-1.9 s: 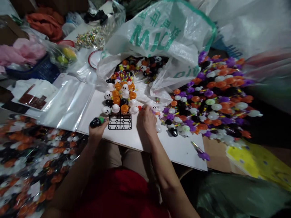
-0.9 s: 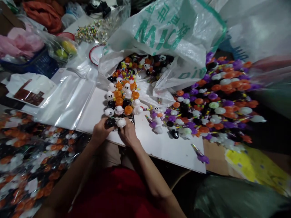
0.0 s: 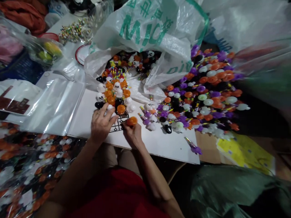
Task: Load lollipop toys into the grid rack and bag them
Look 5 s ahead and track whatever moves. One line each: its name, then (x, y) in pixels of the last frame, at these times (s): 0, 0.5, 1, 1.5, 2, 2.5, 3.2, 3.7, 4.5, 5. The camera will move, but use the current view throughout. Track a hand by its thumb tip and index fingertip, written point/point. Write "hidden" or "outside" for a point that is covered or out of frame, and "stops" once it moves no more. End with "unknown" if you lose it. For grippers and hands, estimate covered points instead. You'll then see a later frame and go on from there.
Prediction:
black plastic grid rack: (114, 115) (112, 109) (119, 113) (119, 113) (117, 112) (115, 116) (116, 114) (121, 109) stops
orange pumpkin lollipop toy: (131, 122) (122, 110) (123, 115) stops
white skull lollipop toy with purple collar: (149, 108) (149, 108) (149, 108) (98, 129) (109, 125) (110, 131) (115, 126) stops
white ghost lollipop toy: hidden hidden hidden (156, 101) (135, 115) stops
white skull lollipop toy with purple collar: hidden hidden hidden (138, 110) (138, 110) (138, 110) (133, 129) (128, 130) (126, 126) (126, 126)
left hand: (117, 113)/(115, 107) (126, 115)/(125, 103) (142, 121)/(150, 117) (113, 130)/(114, 128) (111, 127)/(110, 127) (112, 128)/(110, 126) (105, 122)/(104, 120) (110, 121)/(109, 124) (116, 63)/(116, 63) (84, 111)/(84, 111)
right hand: (125, 121)/(126, 122) (121, 118)/(119, 115) (143, 118)/(139, 117) (153, 111)/(153, 111) (130, 119)/(130, 120) unknown

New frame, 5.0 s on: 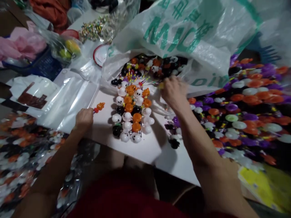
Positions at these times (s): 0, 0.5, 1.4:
orange pumpkin lollipop toy with red collar: (100, 107) (107, 138) (116, 140)
white ghost lollipop toy with yellow collar: (161, 87) (140, 149) (150, 146)
left hand: (93, 115)/(93, 115) (114, 136)/(113, 137) (93, 122)/(92, 118)
right hand: (160, 91)/(161, 88) (151, 143)/(145, 135) (141, 144)/(140, 141)

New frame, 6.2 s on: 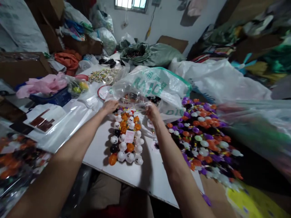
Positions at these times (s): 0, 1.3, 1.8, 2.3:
black plastic grid rack: (127, 140) (130, 155) (127, 174) (123, 199)
black lollipop toy with green collar: (114, 148) hidden hidden (104, 205)
white skull lollipop toy with purple collar: (121, 156) hidden hidden outside
white ghost lollipop toy: (139, 149) hidden hidden outside
white skull lollipop toy with purple collar: (130, 157) hidden hidden outside
orange pumpkin lollipop toy with red collar: (113, 159) hidden hidden outside
white ghost lollipop toy with yellow collar: (139, 159) hidden hidden outside
clear plastic bag with pink label: (130, 112) (129, 148) (127, 164) (124, 183)
left hand: (119, 104)/(118, 107) (115, 142)/(115, 148) unknown

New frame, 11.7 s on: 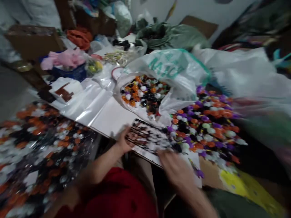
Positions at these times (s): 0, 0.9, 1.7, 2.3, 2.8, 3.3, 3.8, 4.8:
black plastic grid rack: (146, 138) (138, 137) (139, 136) (136, 141) (135, 139) (135, 139) (132, 137) (133, 144)
orange pumpkin lollipop toy: hidden hidden hidden (144, 118) (150, 113) stops
black lollipop toy: hidden hidden (158, 124) (142, 124) stops
black lollipop toy: hidden hidden hidden hidden (169, 124) (163, 125) (155, 122) (154, 112)
white skull lollipop toy: hidden hidden hidden hidden (140, 97) (122, 113) (124, 112) (124, 121)
left hand: (134, 129)/(143, 127) (144, 103)/(145, 105) unknown

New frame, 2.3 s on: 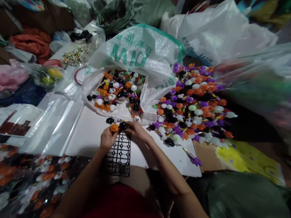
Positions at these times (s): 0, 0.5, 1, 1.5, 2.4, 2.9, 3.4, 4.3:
black plastic grid rack: (118, 151) (116, 150) (116, 150) (114, 149) (117, 154) (122, 141) (127, 141) (117, 140)
black lollipop toy: hidden (142, 126) (139, 128) (131, 126) (124, 115) stops
white skull lollipop toy: hidden (112, 97) (96, 123) (97, 121) (102, 131) (107, 122) (109, 126) (103, 118)
white ghost lollipop toy with orange collar: hidden hidden hidden hidden (142, 133) (142, 139) (113, 138) (106, 125)
left hand: (117, 129)/(116, 126) (114, 105)/(114, 104) (93, 125)/(96, 121) (98, 123)/(99, 121) (107, 134)/(106, 133) (110, 129)/(108, 127) (109, 129)/(108, 128) (105, 125)/(105, 124)
right hand: (125, 126)/(123, 124) (136, 128)/(137, 129) (130, 130)/(131, 134) (128, 133)/(127, 132) (142, 149)/(138, 145) (126, 141)/(129, 138) (112, 137)/(109, 135) (106, 128)/(105, 127)

